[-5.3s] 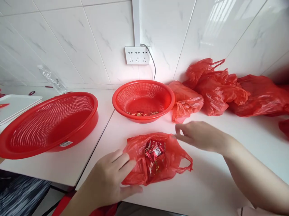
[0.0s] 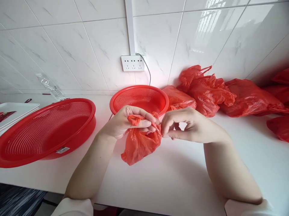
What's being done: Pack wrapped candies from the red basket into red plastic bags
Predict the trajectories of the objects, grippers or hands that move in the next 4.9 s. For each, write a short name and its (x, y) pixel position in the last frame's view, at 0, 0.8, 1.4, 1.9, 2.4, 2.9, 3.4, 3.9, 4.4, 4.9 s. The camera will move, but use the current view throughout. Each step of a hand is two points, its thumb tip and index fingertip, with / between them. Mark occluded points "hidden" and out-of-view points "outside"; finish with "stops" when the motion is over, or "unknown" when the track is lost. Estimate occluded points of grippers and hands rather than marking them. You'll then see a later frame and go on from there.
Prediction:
red plastic bag: (141, 142) (152, 129) (166, 131) (172, 141) outside (271, 140) stops
red plastic bag: (182, 112) (182, 112) (182, 112) (182, 112) (182, 112) (182, 112) (178, 109) (174, 111) (177, 110) (168, 127)
small round red basket: (140, 102) (140, 102) (140, 102) (140, 102) (140, 102) (138, 104) (136, 103) (135, 105) stops
left hand: (151, 124)/(152, 124) (142, 114)/(132, 119) (134, 127)/(123, 129) (136, 118)/(133, 118) (137, 119)/(134, 117) (135, 123)/(131, 127) (134, 122)/(129, 127) (133, 124)/(131, 125) (135, 122)/(130, 127) (114, 106)/(112, 110)
right hand: (167, 136)/(165, 134) (171, 105)/(164, 103) (201, 112)/(194, 112) (183, 140)/(168, 134) (273, 120)/(269, 120) (171, 119)/(168, 117) (168, 114)/(166, 114) (167, 110)/(165, 112) (188, 93)/(188, 86) (165, 117)/(158, 111)

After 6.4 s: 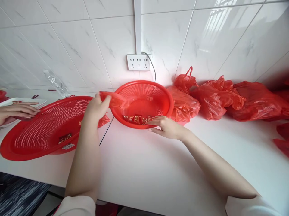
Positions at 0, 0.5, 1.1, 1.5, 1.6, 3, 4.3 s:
red plastic bag: (107, 106) (110, 112) (114, 113) (114, 113) (115, 113) (118, 113) (120, 112)
small round red basket: (142, 104) (148, 104) (154, 103) stops
red flower-patterned candy packets: hidden hidden (147, 128) (169, 115) (169, 115) (155, 122) (162, 120)
left hand: (111, 98)/(107, 98) (122, 105)/(116, 110) (123, 106)/(115, 111) (123, 107)/(115, 111) (123, 107)/(115, 111) (123, 105)/(118, 109) (124, 106)/(119, 109)
right hand: (150, 130)/(145, 128) (149, 132)/(143, 126) (150, 136)/(141, 133) (166, 108)/(171, 116) (164, 109)/(170, 117) (159, 111)/(154, 116) (164, 105)/(162, 117)

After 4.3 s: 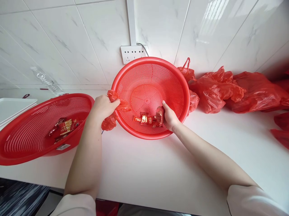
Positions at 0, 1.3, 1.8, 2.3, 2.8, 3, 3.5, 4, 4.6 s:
red plastic bag: (113, 109) (113, 109) (113, 109) (112, 112) (116, 103) (151, 123) (149, 128) (149, 134) (142, 118)
small round red basket: (150, 98) (149, 98) (149, 99) (143, 101) (141, 104) (144, 104) stops
red flower-patterned candy packets: (159, 116) (172, 114) (172, 115) (173, 116) (174, 115) (171, 116) (162, 112) (164, 119) (154, 113)
left hand: (119, 103)/(113, 106) (119, 103)/(113, 106) (118, 103)/(113, 106) (116, 105)/(113, 107) (122, 99)/(110, 88) (163, 130)/(157, 123) (161, 120)/(157, 127) (162, 132)/(147, 135) (152, 104)/(148, 108)
right hand: (162, 99)/(160, 112) (167, 103)/(173, 110) (167, 103)/(174, 110) (168, 95)/(158, 105) (175, 90)/(166, 102) (170, 100)/(170, 98) (162, 111)/(167, 123) (162, 125)/(171, 134) (160, 114)/(155, 111)

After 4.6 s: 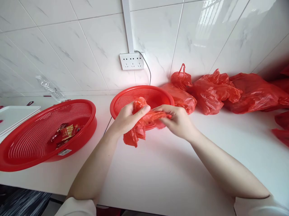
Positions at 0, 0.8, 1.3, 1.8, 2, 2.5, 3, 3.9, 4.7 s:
red plastic bag: (141, 122) (173, 120) (177, 136) (184, 140) (183, 154) (153, 161) (155, 153) (151, 155) (150, 164)
small round red basket: (142, 105) (142, 105) (142, 105) (142, 105) (142, 105) (142, 105) (142, 105) (142, 105) (142, 97)
red flower-patterned candy packets: (153, 116) (142, 110) (142, 110) (142, 110) (142, 110) (142, 110) (142, 110) (142, 110) hidden
left hand: (150, 108)/(146, 112) (167, 133)/(174, 135) (156, 144)/(155, 128) (167, 163)/(137, 168) (171, 182)/(144, 188) (138, 167)/(124, 178) (140, 154)/(139, 161) (130, 127)/(130, 129) (129, 129)/(134, 128)
right hand: (157, 118)/(153, 115) (174, 104)/(164, 100) (192, 118)/(193, 112) (200, 120)/(212, 126) (199, 129)/(201, 129) (173, 144)/(169, 145) (157, 149)/(153, 152) (164, 155)/(157, 148) (150, 119)/(146, 111)

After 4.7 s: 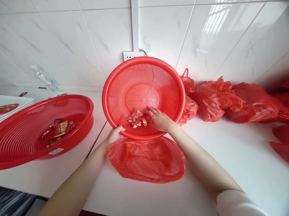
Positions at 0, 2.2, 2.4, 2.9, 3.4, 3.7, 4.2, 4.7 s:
dark red candy packet: hidden hidden (135, 125) (138, 130) (143, 128) (148, 168) stops
gold and red candy: (145, 124) (145, 124) (145, 124) (145, 124) (145, 124) (145, 124) (147, 126) (145, 175)
right hand: (150, 121)/(146, 112) (138, 134)/(135, 122) (137, 143)/(133, 126) (137, 141)/(133, 131) (143, 131)/(142, 133) (144, 146)/(143, 147) (146, 131)/(142, 130) (141, 135)/(138, 130)

